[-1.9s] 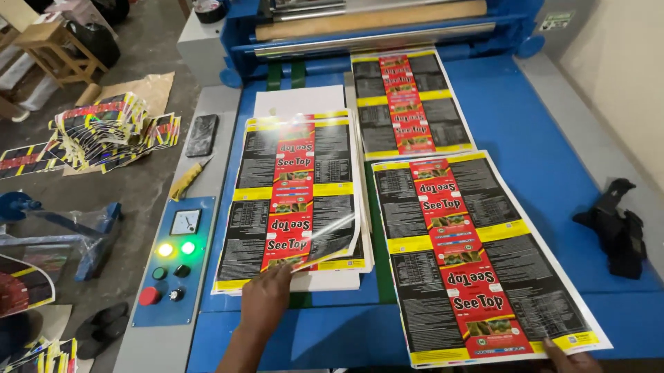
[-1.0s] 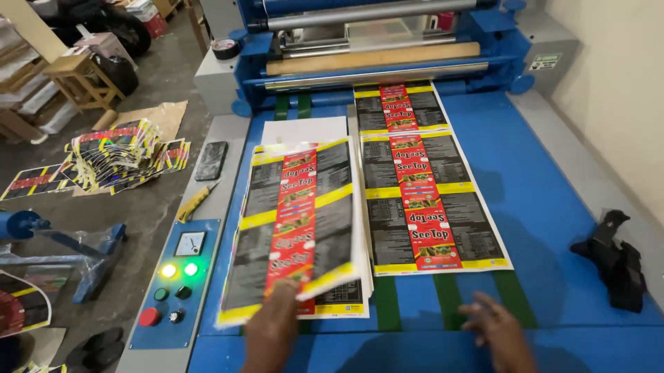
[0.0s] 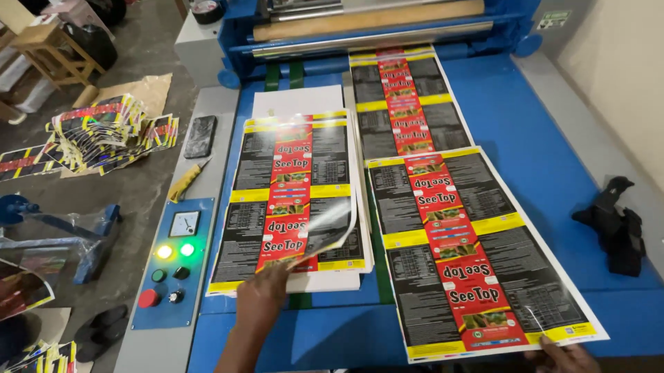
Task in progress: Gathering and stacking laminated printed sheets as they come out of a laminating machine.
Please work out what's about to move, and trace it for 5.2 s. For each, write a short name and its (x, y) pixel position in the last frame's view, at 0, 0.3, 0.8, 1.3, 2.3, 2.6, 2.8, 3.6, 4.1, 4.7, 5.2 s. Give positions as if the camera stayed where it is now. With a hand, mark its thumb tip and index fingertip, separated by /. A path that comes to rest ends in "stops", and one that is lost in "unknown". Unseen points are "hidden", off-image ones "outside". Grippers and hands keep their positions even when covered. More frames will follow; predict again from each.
SeeTop printed sheet: (448, 230) (437, 222) (395, 79) (395, 79) (395, 79) (395, 79) (395, 79) (395, 79) hidden hidden hidden
SeeTop printed sheet: (290, 193) (290, 193) (289, 195) (306, 195) (449, 235) (432, 205) (424, 186) (394, 66) stops
SeeTop printed sheet: hidden hidden hidden (239, 202) (291, 191) (291, 193) (289, 198) (364, 220) (445, 235) (428, 194) (414, 151)
SeeTop printed sheet: hidden hidden hidden hidden hidden hidden hidden (271, 186) (293, 182) (295, 187) (293, 190)
left hand: (285, 274)/(285, 269) (306, 289)/(300, 276) (303, 290)/(299, 278) (343, 308)/(347, 286) (291, 285)/(292, 280) (291, 286)/(292, 285) (290, 287)/(291, 281) (333, 293)/(330, 279) (304, 277)/(301, 261) (306, 280)/(304, 272) (271, 237)/(265, 237)
right hand: (542, 340)/(537, 327) (518, 327)/(513, 321) (502, 272)/(500, 267) (404, 314)/(397, 290) (542, 343)/(537, 335) (500, 292)/(494, 290) (489, 258)/(483, 256) (462, 302)/(457, 303) (542, 343)/(538, 333) (501, 274)/(495, 274) (457, 295)/(453, 281)

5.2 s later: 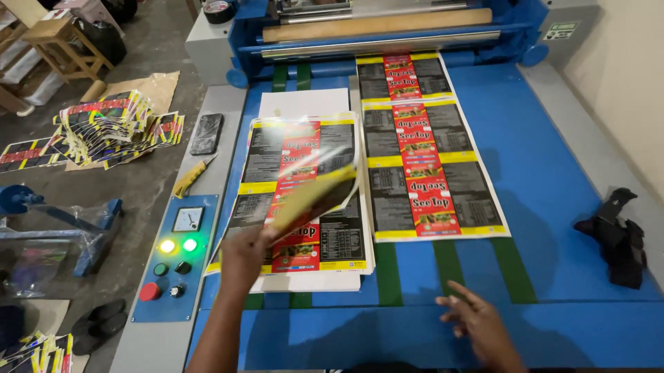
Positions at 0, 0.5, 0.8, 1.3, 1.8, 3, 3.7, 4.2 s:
SeeTop printed sheet: (296, 186) (346, 210) (409, 228) (436, 231) (425, 182) (389, 91) stops
SeeTop printed sheet: hidden (262, 184) (262, 184) (281, 191) (283, 195) (448, 240) (386, 86) (386, 86)
SeeTop printed sheet: hidden hidden hidden hidden hidden (299, 185) (290, 191) (335, 237)
left hand: (272, 232)/(267, 232) (378, 319)/(377, 296) (329, 293)/(319, 263) (285, 275)/(286, 276) (287, 279)/(290, 271) (287, 269)/(290, 256) (291, 272)/(293, 258) (367, 312)/(360, 287)
right hand: (455, 297)/(451, 284) (408, 297)/(401, 289) (486, 328)/(480, 326) (508, 332)/(502, 336) (482, 258)/(476, 256) (531, 349)/(528, 346) (495, 286)/(494, 278) (434, 297)/(434, 294)

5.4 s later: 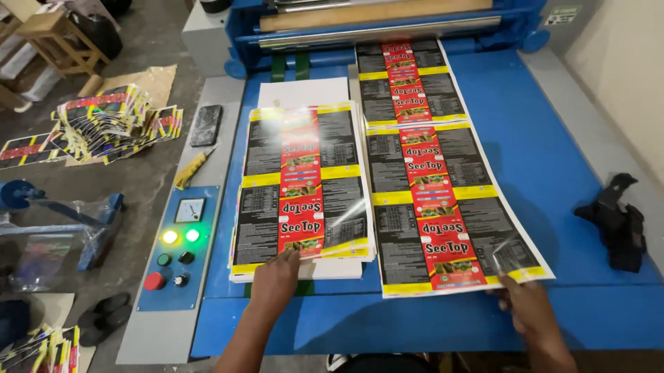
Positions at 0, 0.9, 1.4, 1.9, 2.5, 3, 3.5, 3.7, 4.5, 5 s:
SeeTop printed sheet: (433, 195) (401, 50) (401, 50) (401, 50) (401, 50) (401, 50) (401, 50) hidden hidden hidden
SeeTop printed sheet: (301, 176) (375, 206) (449, 230) (436, 196) (410, 77) stops
SeeTop printed sheet: hidden (292, 167) (292, 167) (298, 167) (316, 184) (379, 210) (450, 233) (441, 220) (403, 52) (403, 52)
SeeTop printed sheet: hidden hidden hidden hidden (247, 172) (247, 172) (299, 172) (299, 172) (318, 194) (390, 210)
left hand: (294, 262)/(294, 254) (317, 265)/(307, 243) (296, 259)/(291, 242) (294, 259)/(291, 251) (334, 290)/(334, 276) (317, 268)/(311, 247) (291, 256)/(291, 246) (292, 260)/(292, 260) (340, 293)/(343, 276) (317, 267)/(310, 245)
right hand: (502, 277)/(500, 277) (474, 291)/(470, 292) (543, 340)/(538, 335) (509, 292)/(505, 294) (435, 295)/(432, 281) (469, 297)/(465, 298) (534, 341)/(531, 344) (519, 325)/(513, 328) (427, 294)/(422, 280) (478, 299)/(475, 303)

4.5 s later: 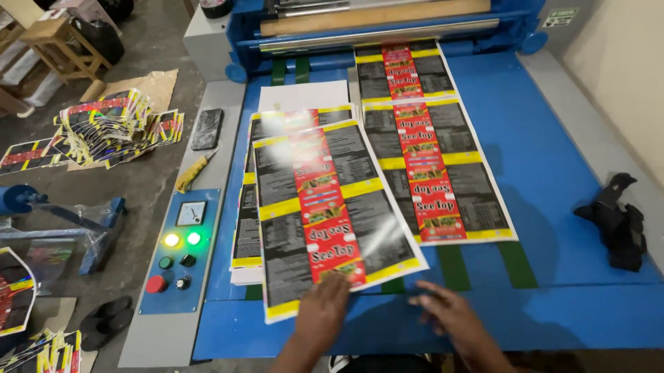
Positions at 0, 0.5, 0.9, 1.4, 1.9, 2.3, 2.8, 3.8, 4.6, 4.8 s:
SeeTop printed sheet: (320, 197) (389, 213) (451, 230) (436, 204) (400, 57) stops
SeeTop printed sheet: (249, 178) (249, 178) (302, 173) (303, 177) (299, 172) (339, 207) (431, 216) (431, 180) (416, 59) (416, 59)
SeeTop printed sheet: hidden hidden hidden hidden hidden (255, 182) (255, 182) (301, 181) (353, 213) (399, 211)
left hand: (342, 297)/(345, 280) (318, 271)/(312, 249) (293, 267)/(295, 248) (305, 271)/(297, 267) (286, 250)/(286, 241) (376, 318)/(370, 293) (300, 270)/(293, 253) (300, 269)/(296, 257) (352, 298)/(348, 279) (319, 277)/(310, 253)
right hand: (428, 298)/(422, 284) (479, 303)/(476, 308) (543, 341)/(540, 341) (512, 300)/(508, 308) (491, 286)/(486, 277) (412, 289)/(406, 289) (523, 319)/(517, 318) (498, 253)/(494, 254) (437, 289)/(433, 290) (487, 304)/(483, 304)

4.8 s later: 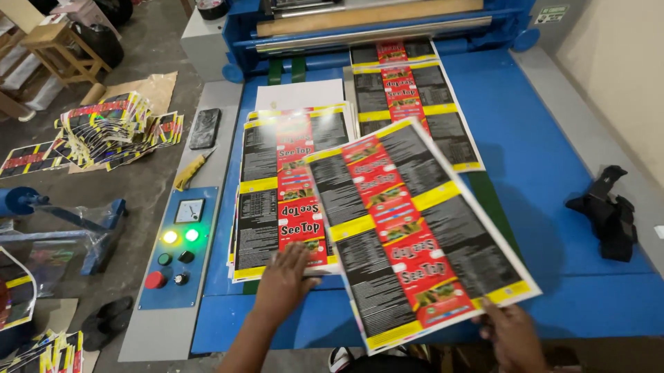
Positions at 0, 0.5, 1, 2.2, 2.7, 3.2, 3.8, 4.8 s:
SeeTop printed sheet: (394, 210) (443, 222) (423, 179) (405, 85) (405, 85) (405, 85) (405, 85) hidden
SeeTop printed sheet: (290, 182) (292, 177) (294, 182) (446, 231) (433, 203) (393, 52) stops
SeeTop printed sheet: hidden hidden hidden (296, 170) (296, 176) (295, 171) (376, 207) (431, 191)
SeeTop printed sheet: hidden hidden hidden hidden hidden hidden (282, 171) (297, 177)
left hand: (316, 276)/(307, 252) (290, 262)/(290, 265) (289, 264)/(293, 255) (303, 260)/(298, 242) (294, 260)/(292, 259) (297, 262)/(301, 248) (318, 263)/(315, 246) (297, 267)/(294, 263)
right hand: (484, 302)/(480, 302) (523, 326)/(517, 330) (494, 264)/(488, 264) (540, 336)/(536, 336) (510, 299)/(505, 301) (479, 281)/(475, 272) (470, 295)/(467, 295) (509, 290)/(504, 291)

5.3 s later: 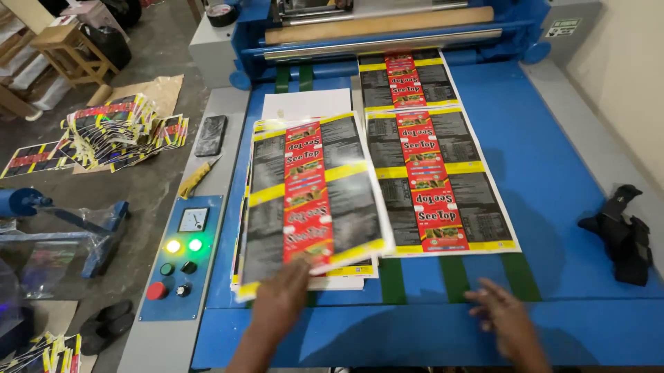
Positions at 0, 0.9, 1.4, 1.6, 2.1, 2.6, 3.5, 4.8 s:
SeeTop printed sheet: (305, 184) (446, 232) (442, 218) (443, 210) (424, 164) (405, 72) stops
SeeTop printed sheet: hidden (304, 183) (303, 187) (302, 189) (301, 190) (341, 209) (446, 224) (413, 126)
SeeTop printed sheet: hidden hidden hidden hidden hidden (257, 192) (300, 189) (363, 212)
left hand: (305, 281)/(308, 264) (291, 273)/(290, 258) (294, 280)/(289, 274) (295, 281)/(288, 277) (281, 276)/(281, 268) (367, 309)/(373, 291) (314, 270)/(311, 273) (383, 305)/(379, 285)
right hand: (482, 292)/(479, 281) (547, 339)/(542, 334) (525, 320)/(520, 316) (521, 306)/(517, 302) (486, 241)/(484, 237) (412, 298)/(406, 288) (520, 327)/(514, 322) (443, 286)/(439, 284)

